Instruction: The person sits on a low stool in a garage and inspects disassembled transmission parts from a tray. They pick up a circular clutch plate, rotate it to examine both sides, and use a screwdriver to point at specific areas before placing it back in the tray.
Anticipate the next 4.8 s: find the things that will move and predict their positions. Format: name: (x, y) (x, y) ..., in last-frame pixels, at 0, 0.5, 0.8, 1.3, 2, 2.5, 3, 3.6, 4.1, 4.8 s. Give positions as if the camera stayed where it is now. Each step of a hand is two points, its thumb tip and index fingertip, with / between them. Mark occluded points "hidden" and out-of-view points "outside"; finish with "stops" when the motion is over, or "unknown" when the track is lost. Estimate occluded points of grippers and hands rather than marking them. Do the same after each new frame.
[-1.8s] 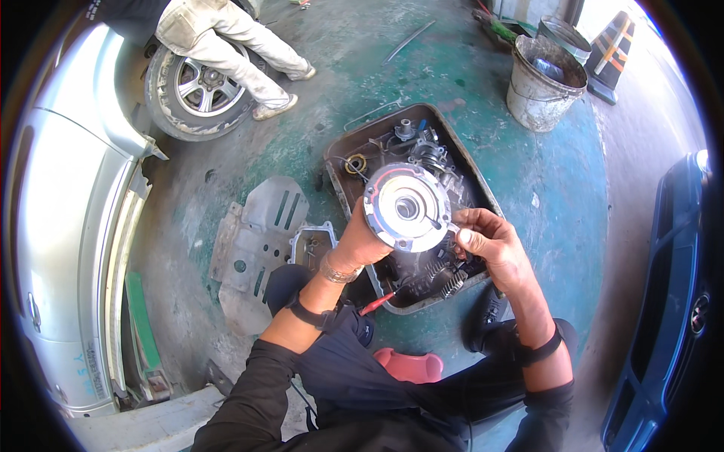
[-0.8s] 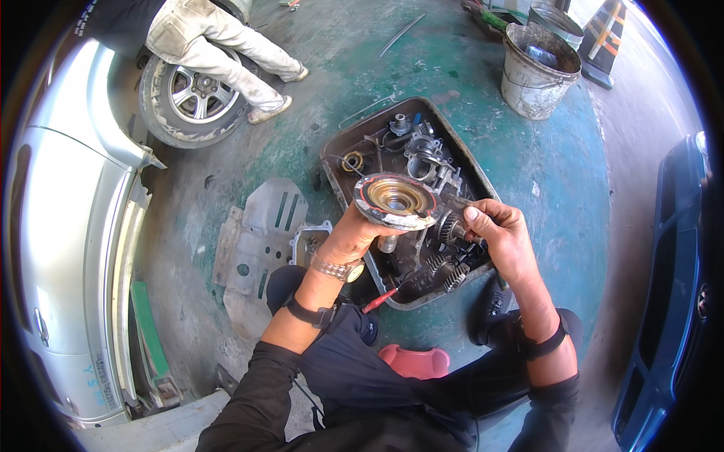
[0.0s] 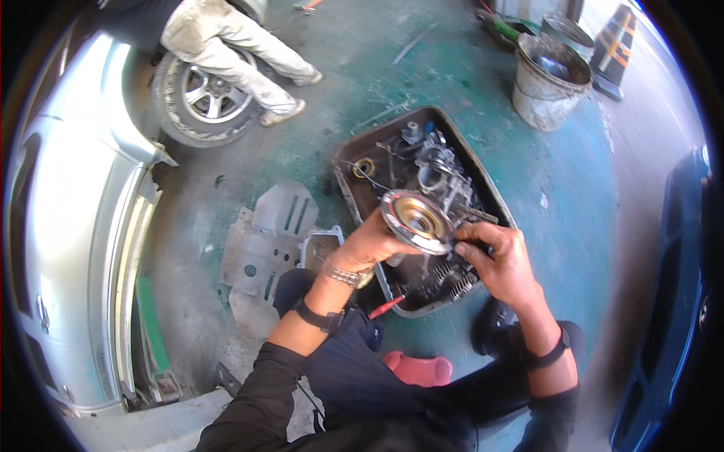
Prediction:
small dark-handled scraper tool: (473, 243) (465, 257) (467, 257) (465, 263) (465, 261) (468, 257) (463, 263) (441, 266) (436, 262) hidden
left hand: (427, 258)/(438, 215) (430, 253)/(440, 226) (432, 256)/(442, 230) (425, 257)/(438, 233) (421, 259)/(431, 221) (418, 259)/(429, 219) (421, 263)/(431, 232) (413, 263)/(422, 223) (411, 256)/(419, 221) (409, 265)/(422, 222)
right hand: (461, 249)/(463, 239) (462, 255)/(462, 248) (464, 262)/(462, 253) (463, 265)/(462, 259) (458, 262)/(453, 254) (454, 261)/(451, 250) (451, 267)/(446, 259) (444, 271)/(441, 262) (443, 268)/(446, 261) (444, 276)/(447, 268)

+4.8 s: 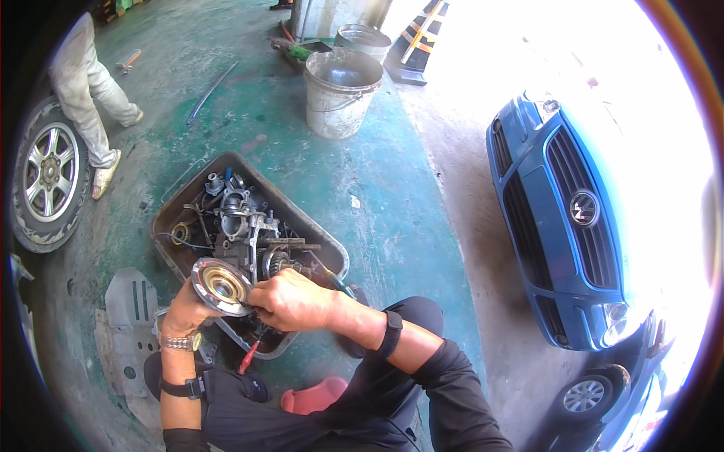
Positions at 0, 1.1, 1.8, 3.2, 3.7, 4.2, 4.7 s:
small dark-handled scraper tool: hidden hidden hidden (272, 295) (269, 271) (262, 268) (259, 272)
left hand: (233, 315)/(229, 272) (231, 311)/(230, 274) (232, 311)/(231, 275) (236, 313)/(235, 276) (230, 306)/(223, 264) (224, 294)/(219, 261) (233, 305)/(223, 260)
right hand: (266, 312)/(265, 305) (266, 308)/(262, 300) (266, 309)/(265, 301) (273, 297)/(264, 292) (268, 277)/(266, 274) (263, 273)/(267, 273) (255, 277)/(264, 278)

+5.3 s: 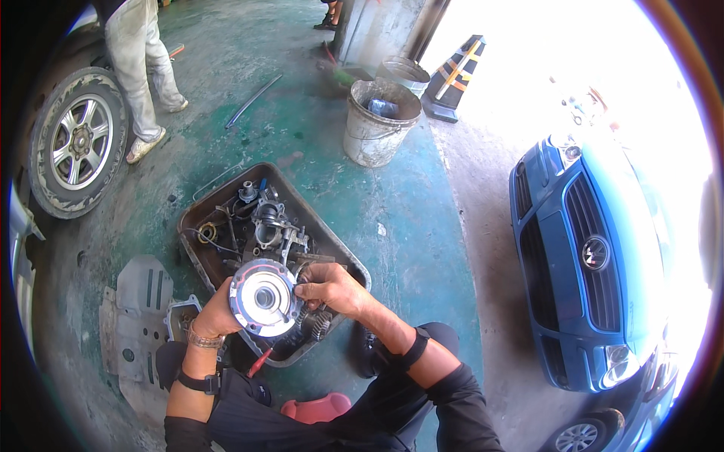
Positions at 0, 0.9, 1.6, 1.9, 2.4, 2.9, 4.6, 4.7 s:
round metal flanged plate with shaft: (266, 297) (267, 299) (270, 296) (273, 297) (272, 293) (270, 287) (253, 269) (252, 269)
small dark-handled scraper tool: (301, 282) (297, 286) (307, 277) (311, 274) (313, 274) (317, 281) (326, 262) (325, 262)
left hand: (271, 319)/(271, 279) (274, 318)/(274, 281) (281, 323)/(283, 274) (284, 318)/(282, 273) (285, 331)/(273, 270) (277, 308)/(274, 275) (267, 285)/(258, 256) (265, 285)/(256, 257)
right hand: (296, 288)/(302, 292) (290, 295)/(301, 290) (300, 291)/(309, 283) (301, 288)/(308, 285) (305, 283)/(312, 279) (304, 281)/(311, 277) (315, 271)/(319, 271) (315, 270)/(319, 271)

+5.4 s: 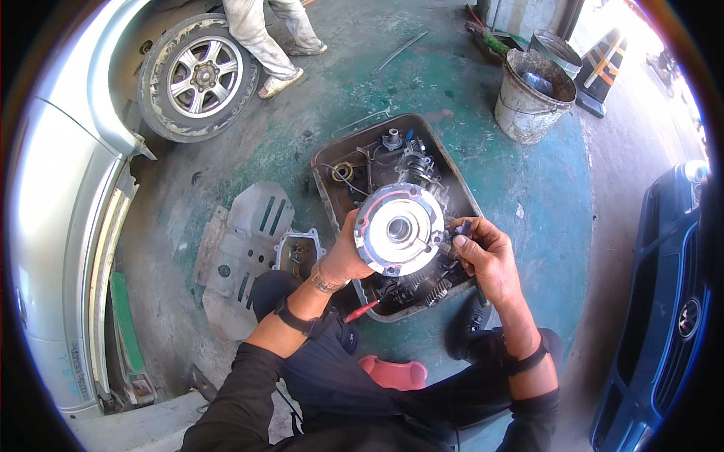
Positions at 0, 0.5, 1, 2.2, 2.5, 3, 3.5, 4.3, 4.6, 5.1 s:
round metal flanged plate with shaft: (399, 229) (406, 241) (408, 246) (424, 251) (410, 232) (379, 204) (381, 195) (396, 236) (399, 265) (410, 242)
small dark-handled scraper tool: (459, 232) (468, 230) (462, 234) (451, 234) (471, 226) (505, 218) (538, 211) (502, 220) (466, 252) (460, 251)
left hand: (398, 260)/(378, 206) (399, 272)/(386, 217) (404, 276)/(405, 225) (425, 270)/(426, 235) (422, 254)/(417, 207) (392, 219)/(385, 189) (397, 211)/(386, 179) (391, 257)/(400, 203) (384, 273)/(394, 233) (400, 264)/(412, 221)
right hand: (457, 235)/(455, 233) (463, 238)/(457, 235) (448, 243)/(452, 240) (446, 241)/(450, 241) (459, 229)/(465, 235) (496, 221)/(492, 214) (541, 179)/(533, 194) (518, 182)/(493, 204) (462, 217)/(451, 247) (451, 228)/(447, 240)

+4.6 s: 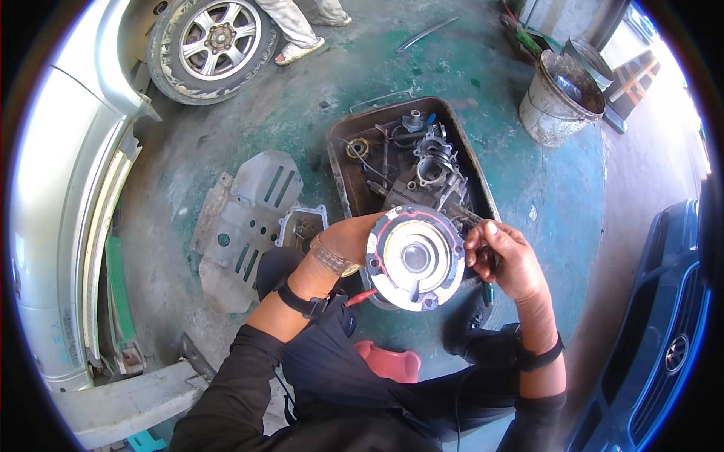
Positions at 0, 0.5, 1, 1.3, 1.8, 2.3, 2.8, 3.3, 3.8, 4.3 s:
round metal flanged plate with shaft: (415, 258) (431, 235) (429, 219) (428, 235) (429, 245) (426, 252) (426, 250) (431, 238) (422, 207) (418, 205)
small dark-handled scraper tool: (490, 255) (483, 252) (477, 226) (474, 252) (451, 272) (435, 276) (434, 274) (451, 262) (475, 226) (467, 223)
left hand: (398, 264)/(413, 222) (418, 258)/(435, 213) (440, 248)/(439, 192) (438, 262)/(447, 228) (432, 278)/(441, 249) (419, 280)/(427, 254) (426, 275)/(432, 250) (436, 271)/(446, 237) (425, 229)/(441, 209) (422, 224)/(437, 203)
right hand: (492, 218)/(474, 247) (478, 227)/(471, 239) (470, 229)/(466, 246) (460, 257)/(460, 252) (442, 279)/(443, 269) (441, 285)/(442, 276) (441, 278)/(440, 271) (447, 265)/(444, 258) (471, 230)/(472, 229) (463, 225)/(461, 229)

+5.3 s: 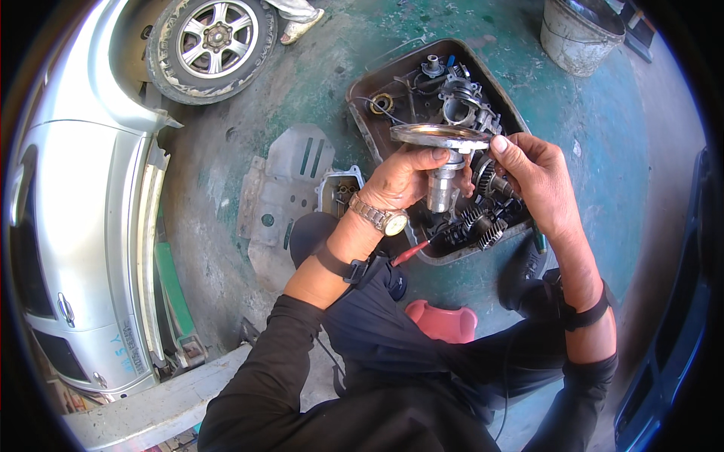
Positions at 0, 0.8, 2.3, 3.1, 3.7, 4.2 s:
round metal flanged plate with shaft: (441, 141) (441, 142) (352, 97) (363, 98) (433, 145) (443, 157)
small dark-handled scraper tool: (498, 140) (499, 141) (510, 141) (514, 144) (502, 154) (500, 165)
left hand: (444, 151)/(471, 142) (443, 151)/(471, 139) (333, 93)/(383, 96) (349, 94)/(394, 102) (447, 168)/(447, 114) (456, 187)/(455, 137)
right hand: (494, 136)/(494, 162) (494, 137)/(494, 162) (509, 130)/(504, 149) (514, 135)/(511, 152) (507, 158)/(502, 163) (495, 177)/(495, 180)

